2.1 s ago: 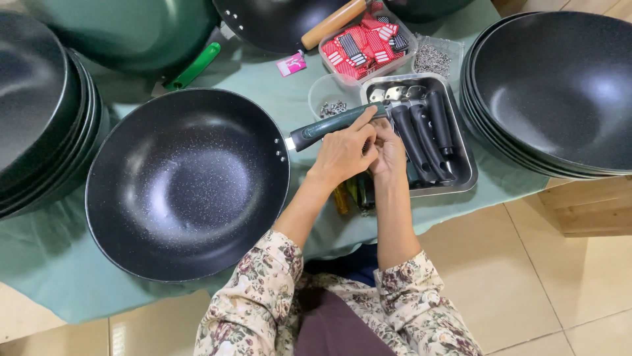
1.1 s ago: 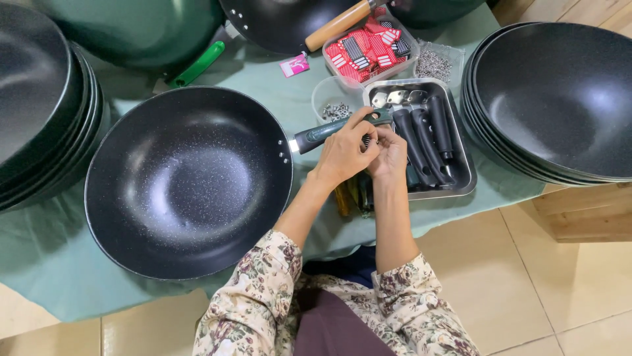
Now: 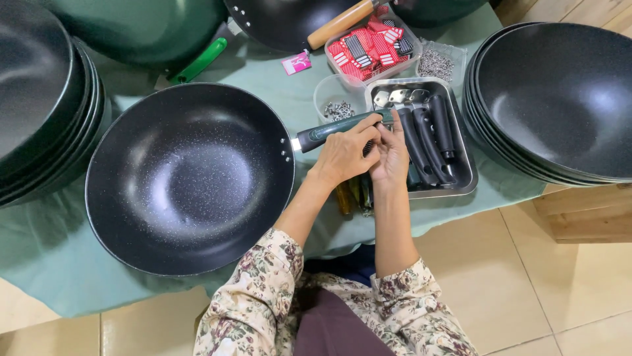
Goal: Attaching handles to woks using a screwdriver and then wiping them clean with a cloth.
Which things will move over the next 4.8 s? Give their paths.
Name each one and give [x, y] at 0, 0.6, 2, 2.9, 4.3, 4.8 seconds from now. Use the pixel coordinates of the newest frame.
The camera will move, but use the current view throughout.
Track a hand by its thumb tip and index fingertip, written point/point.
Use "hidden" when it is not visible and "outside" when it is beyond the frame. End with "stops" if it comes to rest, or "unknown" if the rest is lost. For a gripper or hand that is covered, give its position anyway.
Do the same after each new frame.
left hand: [378, 147]/[375, 143] [372, 139]/[370, 136] [374, 112]/[394, 96] [374, 115]/[390, 89] [365, 117]/[363, 117] [367, 115]/[365, 119]
right hand: [380, 127]/[390, 113] [378, 118]/[385, 112] [383, 119]/[392, 103] [379, 117]/[379, 113] [376, 115]/[384, 95] [374, 116]/[405, 89]

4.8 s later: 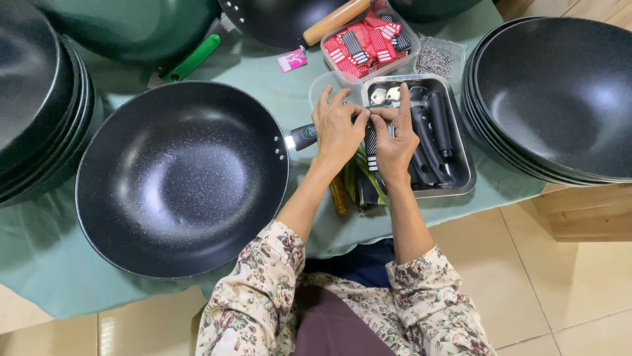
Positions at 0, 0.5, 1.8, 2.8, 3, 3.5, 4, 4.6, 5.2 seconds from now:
right hand: [373, 114]/[404, 86] [374, 116]/[416, 86] [380, 111]/[380, 112] stops

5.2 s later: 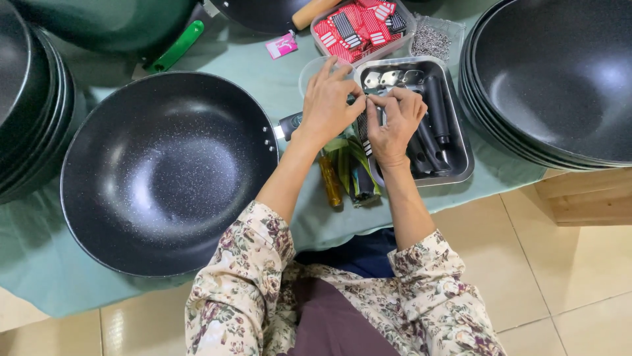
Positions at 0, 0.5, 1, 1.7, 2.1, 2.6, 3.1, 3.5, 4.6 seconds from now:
green patterned cloth: [355, 166] [355, 166] [355, 166] [355, 166] [355, 166] [355, 166] [352, 161] [343, 110] [347, 81]
left hand: [362, 96]/[357, 103] [362, 96]/[358, 102] [361, 98]/[357, 104] [361, 96]/[357, 98] [344, 99]/[347, 94] [325, 164]/[330, 155] [307, 200]/[312, 189] [284, 200]/[280, 176] [271, 205]/[276, 175]
right hand: [369, 98]/[371, 98] [371, 98]/[373, 95] [370, 98]/[370, 98] [371, 99]/[372, 95] [383, 94]/[382, 87] [354, 155]/[369, 142] [361, 166]/[369, 165] [337, 142]/[341, 143] [316, 101]/[329, 87]

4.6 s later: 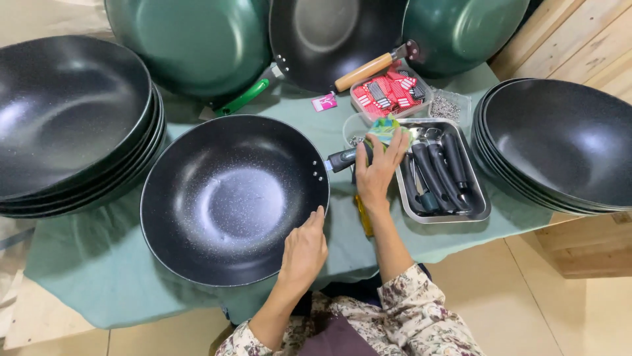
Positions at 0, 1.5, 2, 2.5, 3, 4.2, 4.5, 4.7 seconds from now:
green wok with black interior and dark handle: [235, 200] [275, 126] [282, 129] [288, 150] [278, 145] [252, 147] stops
black and white striped hang tag: hidden hidden [35, 65] [46, 77] [4, 121] [59, 261] [83, 257] [69, 269]
green patterned cloth: [386, 133] [286, 163] [269, 174] [268, 76] [266, 53] [261, 167] [277, 75] [253, 136]
left hand: [316, 233]/[321, 207] [251, 212]/[244, 182] [222, 197]/[235, 193] [230, 198]/[242, 200] [201, 173]/[207, 164] [165, 168]/[173, 173] [175, 169]/[185, 179] [175, 170]/[184, 177]
right hand: [358, 148]/[369, 137] [258, 232]/[242, 193] [219, 212]/[209, 188] [228, 73]/[215, 55] [270, 34]/[263, 37] [247, 164]/[234, 139] [280, 65]/[271, 51] [238, 134]/[227, 113]

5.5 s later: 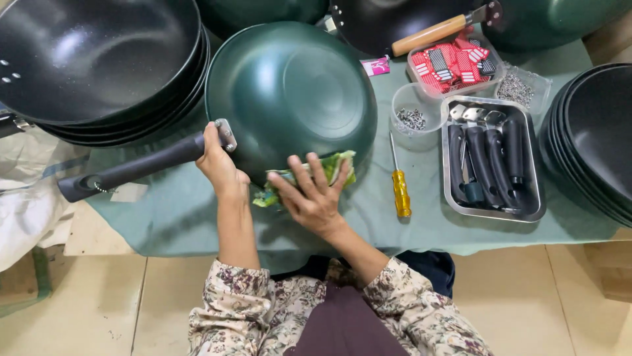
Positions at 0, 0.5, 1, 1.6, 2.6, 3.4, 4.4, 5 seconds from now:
green wok with black interior and dark handle: [292, 107] [294, 98] [309, 92] [310, 87] [309, 88] [303, 88] [301, 92] [327, 84]
black and white striped hang tag: [129, 193] [143, 209] [142, 202] [135, 204] [139, 204] [142, 208] [145, 212] [151, 213]
green patterned cloth: [304, 178] [341, 111] [399, 45] [299, 125] [370, 37] [335, 57] [350, 139] [306, 48]
left hand: [213, 124]/[222, 128] [209, 128]/[223, 135] [218, 129]/[229, 142] [221, 124]/[224, 130] [231, 116]/[241, 131] [221, 119]/[235, 125] [213, 132]/[226, 141] [239, 127]/[247, 143]
right hand: [283, 188]/[272, 173] [338, 108]/[340, 83] [408, 42]/[400, 38] [269, 132]/[259, 104] [385, 32]/[381, 7] [331, 52]/[327, 21] [359, 130]/[366, 105] [269, 58]/[262, 34]

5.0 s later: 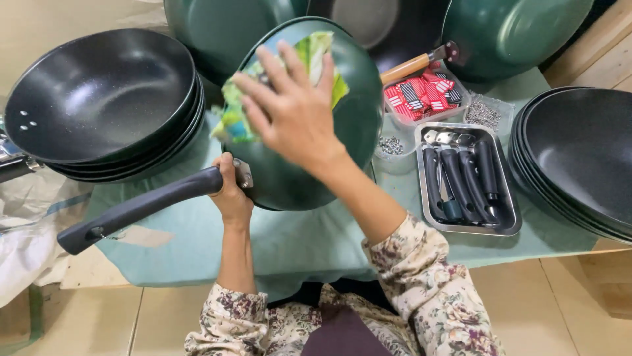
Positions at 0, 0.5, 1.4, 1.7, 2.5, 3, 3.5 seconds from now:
green wok with black interior and dark handle: [304, 117] [288, 116] [289, 117] [293, 117] [311, 139] [312, 132] [299, 176]
black and white striped hang tag: [144, 236] [137, 238] [134, 248] [146, 239] [136, 243] [122, 199] [134, 197]
green patterned cloth: [279, 87] [351, 100] [358, 83] [306, 173] [285, 73] [383, 65] [358, 190]
left hand: [226, 156]/[234, 170] [214, 154]/[227, 162] [221, 155]/[233, 167] [220, 156]/[232, 167] [242, 166]/[247, 180] [212, 162]/[222, 166] [205, 163]/[221, 160]
right hand: [248, 96]/[242, 78] [361, 98]/[366, 76] [368, 80]/[364, 67] [299, 177]/[294, 152] [276, 44]/[316, 62] [394, 42]/[410, 78] [377, 165]/[368, 177]

